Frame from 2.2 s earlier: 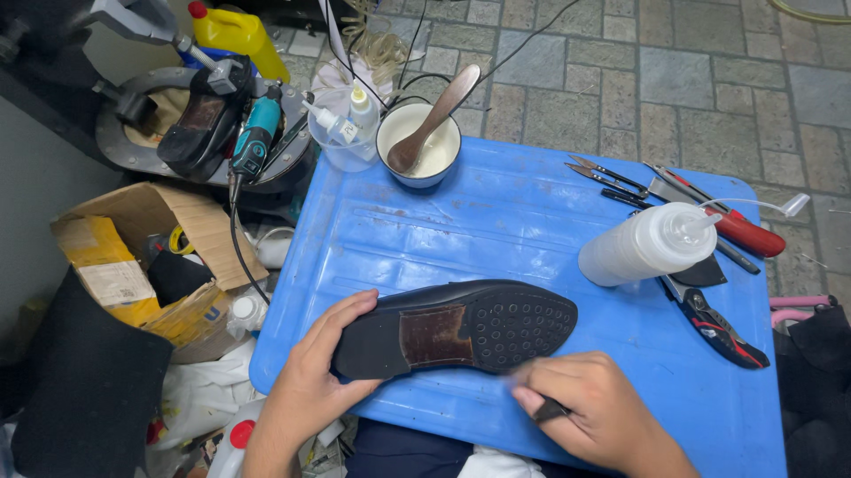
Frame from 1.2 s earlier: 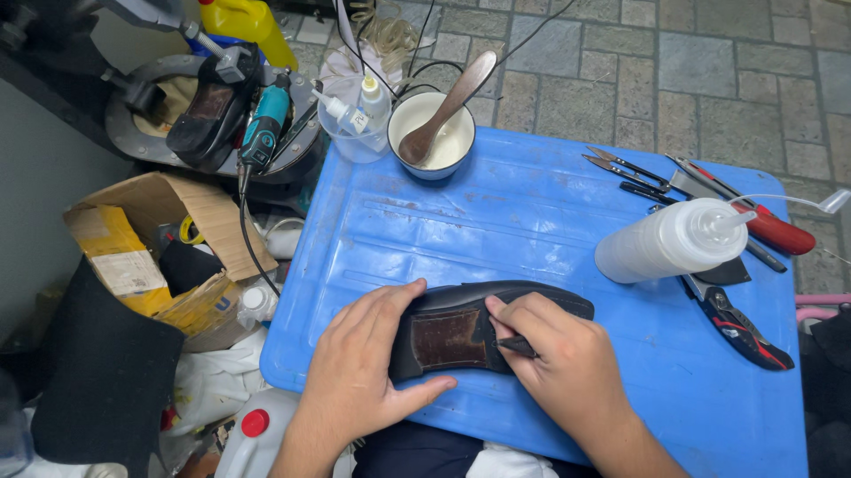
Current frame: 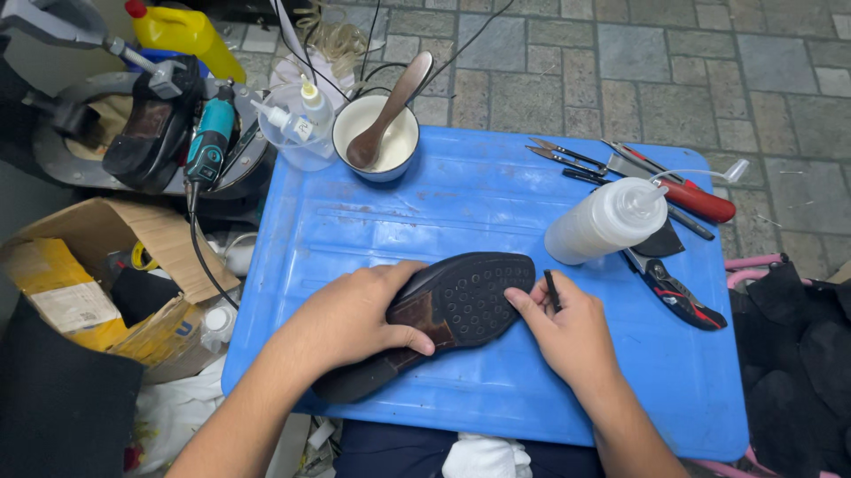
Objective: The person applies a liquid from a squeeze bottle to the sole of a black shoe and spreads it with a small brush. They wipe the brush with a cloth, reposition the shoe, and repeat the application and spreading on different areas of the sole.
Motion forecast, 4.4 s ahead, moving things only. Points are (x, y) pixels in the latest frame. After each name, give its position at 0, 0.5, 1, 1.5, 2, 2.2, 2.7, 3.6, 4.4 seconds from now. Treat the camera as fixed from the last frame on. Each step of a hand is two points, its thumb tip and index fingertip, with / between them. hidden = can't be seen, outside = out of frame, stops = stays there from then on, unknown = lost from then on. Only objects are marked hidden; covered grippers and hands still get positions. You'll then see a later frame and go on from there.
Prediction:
black shoe with dotted sole: (425, 323) (398, 335) (418, 344) (436, 348) (440, 385) (437, 393) stops
small black brush: (552, 292) (563, 303) (591, 290) (623, 267) (587, 280) (589, 279) (598, 281) (592, 289) (577, 305)
large white squeeze bottle: (604, 222) (604, 222) (606, 240) (638, 210) (584, 227) (584, 228) (589, 229) (578, 236) (558, 253)
left hand: (427, 353)/(420, 267) (410, 338)/(419, 261) (419, 345)/(441, 244) (415, 355)/(424, 261) (424, 409)/(405, 300) (423, 425)/(400, 304) (419, 435)/(401, 305) (421, 440)/(389, 304) (420, 441)/(386, 304)
right hand: (514, 295)/(539, 306) (646, 261)/(551, 232) (653, 233)/(609, 219) (656, 229)/(601, 198) (586, 249)/(570, 201) (571, 244)/(577, 193) (576, 244)/(579, 196) (562, 253)/(578, 200) (541, 276)/(556, 219)

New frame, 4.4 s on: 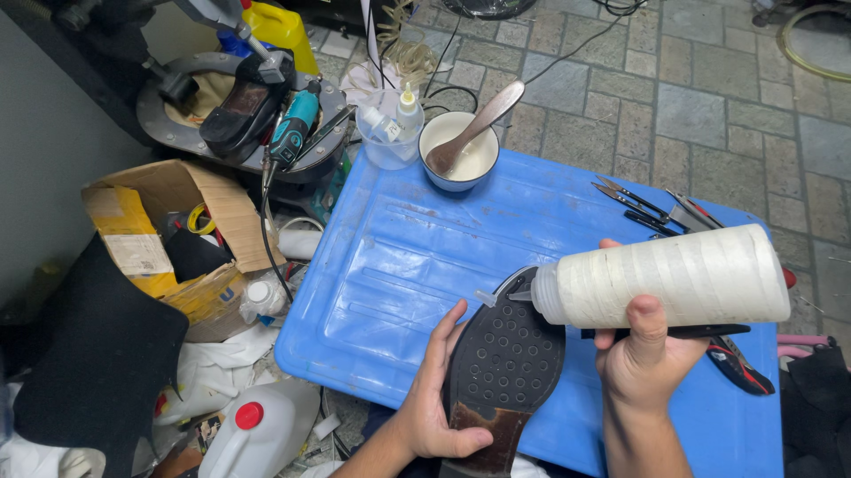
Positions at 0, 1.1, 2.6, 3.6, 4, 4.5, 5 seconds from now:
black shoe with dotted sole: (500, 397) (496, 394) (488, 390) (470, 388) (453, 377) (475, 386) (476, 385)
small black brush: (670, 332) (657, 355) (648, 361) (643, 336) (614, 341) (635, 350) (628, 335)
large white squeeze bottle: (662, 280) (631, 303) (602, 320) (666, 285) (680, 269) stops
left hand: (486, 434)/(457, 302) (483, 430)/(452, 300) (454, 398)/(453, 297) (457, 399)/(470, 294) (447, 392)/(474, 287) (467, 417)/(485, 306) (451, 433)/(486, 307)
right hand: (645, 297)/(654, 251) (604, 322)/(622, 269) (572, 345)/(586, 296) (691, 278)/(636, 264) (666, 302)/(608, 294) (642, 346)/(626, 326) (603, 331)/(603, 316)

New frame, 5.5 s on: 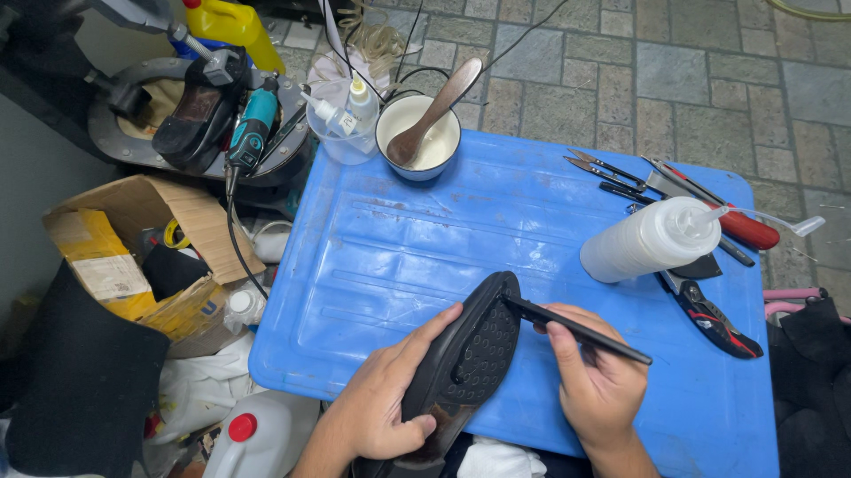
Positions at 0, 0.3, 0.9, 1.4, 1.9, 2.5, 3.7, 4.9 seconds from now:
small black brush: (576, 329) (577, 313) (587, 319) (584, 310) (573, 326) (571, 322) (560, 337) (566, 319)
left hand: (420, 433)/(452, 301) (423, 436)/(454, 302) (421, 435)/(455, 300) (423, 435)/(455, 301) (423, 434)/(455, 299) (420, 432)/(452, 298) (428, 419)/(451, 296) (434, 353)/(452, 299)
right hand: (552, 323)/(552, 307) (556, 308)/(555, 296) (563, 316)/(557, 302) (561, 309)/(559, 296) (550, 319)/(547, 304) (549, 317)/(545, 302) (538, 332)/(536, 316) (540, 318)/(538, 305)

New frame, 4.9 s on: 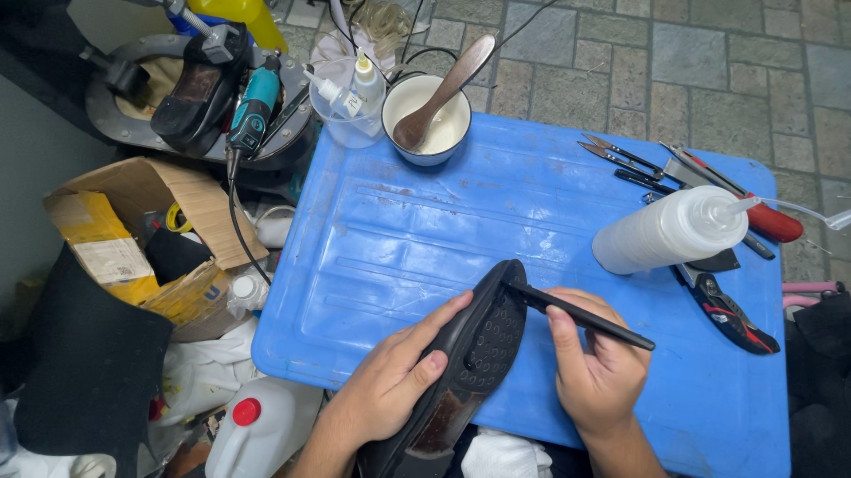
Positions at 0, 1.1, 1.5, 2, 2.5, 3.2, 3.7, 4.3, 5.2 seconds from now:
small black brush: (581, 316) (565, 345) (570, 339) (569, 349) (553, 348) (553, 353) (554, 348) (565, 330) (568, 339)
left hand: (443, 351)/(462, 293) (442, 347)/(461, 288) (440, 346)/(459, 288) (420, 341)/(449, 290) (436, 344)/(458, 291) stops
right hand: (554, 315)/(552, 301) (536, 334)/(535, 318) (539, 332)/(539, 315) (539, 335)/(544, 316) (527, 338)/(529, 319) (532, 350)/(527, 334) (526, 337)/(525, 321) (540, 324)/(537, 311) (538, 326)/(535, 319)

